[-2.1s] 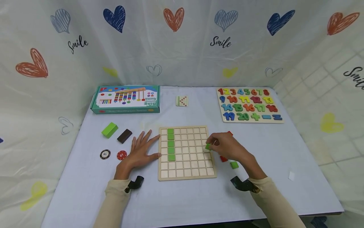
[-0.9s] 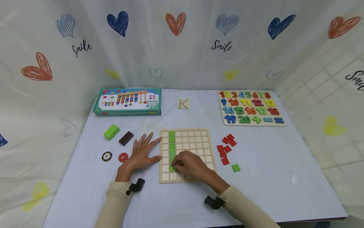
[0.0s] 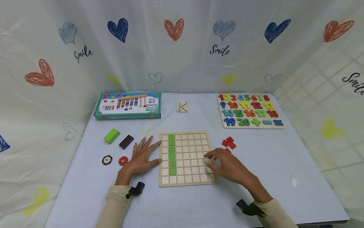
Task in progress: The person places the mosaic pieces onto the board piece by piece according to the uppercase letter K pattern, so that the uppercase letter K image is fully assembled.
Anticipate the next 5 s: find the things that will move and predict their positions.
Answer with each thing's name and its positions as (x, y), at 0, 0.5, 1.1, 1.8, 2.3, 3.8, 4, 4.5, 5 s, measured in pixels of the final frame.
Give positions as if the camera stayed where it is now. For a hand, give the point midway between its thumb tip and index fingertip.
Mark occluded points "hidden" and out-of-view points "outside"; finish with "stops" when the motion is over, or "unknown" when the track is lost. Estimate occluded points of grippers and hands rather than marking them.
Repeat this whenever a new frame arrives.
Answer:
green square tile: (235, 170) (235, 170) (237, 169) (239, 169) (200, 163) (172, 179) stops
right hand: (211, 163) (241, 171) (241, 173) (245, 171) (206, 164) (179, 178) (185, 168) (223, 144) (235, 140)

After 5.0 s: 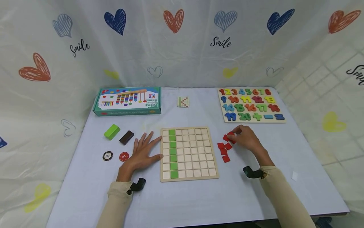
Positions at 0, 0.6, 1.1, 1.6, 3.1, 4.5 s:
red square tile: (230, 134) (231, 133) (225, 131) (184, 145) (180, 151) (180, 151)
right hand: (236, 135) (236, 135) (230, 131) (189, 145) (184, 151) (232, 137)

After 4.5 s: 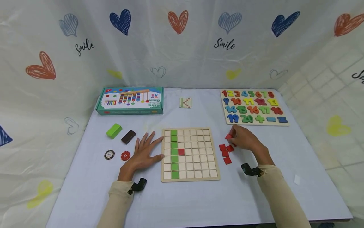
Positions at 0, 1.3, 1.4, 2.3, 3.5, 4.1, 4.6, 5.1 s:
red square tile: (229, 137) (191, 142) (188, 144) stops
right hand: (234, 139) (197, 142) (194, 143) (193, 145) (241, 141) (243, 145) (242, 144) (239, 141)

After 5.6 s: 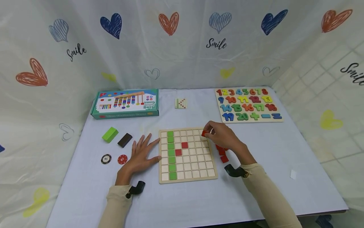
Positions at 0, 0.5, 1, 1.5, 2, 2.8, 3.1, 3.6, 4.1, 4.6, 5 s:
red square tile: (204, 134) (190, 139) stops
red square tile: (226, 147) (226, 147) (226, 147) (226, 147) (226, 147) (226, 147) (226, 146) (224, 143) (203, 132) (197, 132) (198, 134)
right hand: (210, 133) (194, 139) (195, 138) (195, 137) (217, 135) (232, 147) (232, 148) (229, 143) (209, 131) (202, 132) (202, 132)

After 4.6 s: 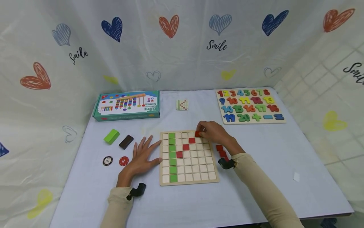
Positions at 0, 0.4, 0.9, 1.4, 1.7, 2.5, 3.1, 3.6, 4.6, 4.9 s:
red square tile: (220, 148) (220, 148) (220, 148) (220, 148) (220, 148) (220, 148) (200, 148) (187, 161) stops
right hand: (203, 133) (203, 134) (206, 131) (225, 143) (226, 149) (225, 148) (206, 148) (193, 162) (204, 148) (220, 147)

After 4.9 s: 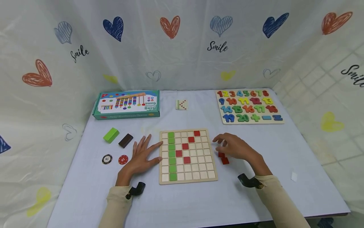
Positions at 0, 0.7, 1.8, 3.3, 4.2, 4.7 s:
red square tile: (221, 155) (221, 153) (200, 162) (195, 167) stops
right hand: (220, 147) (224, 155) (204, 163) (211, 157) (230, 163) (230, 162)

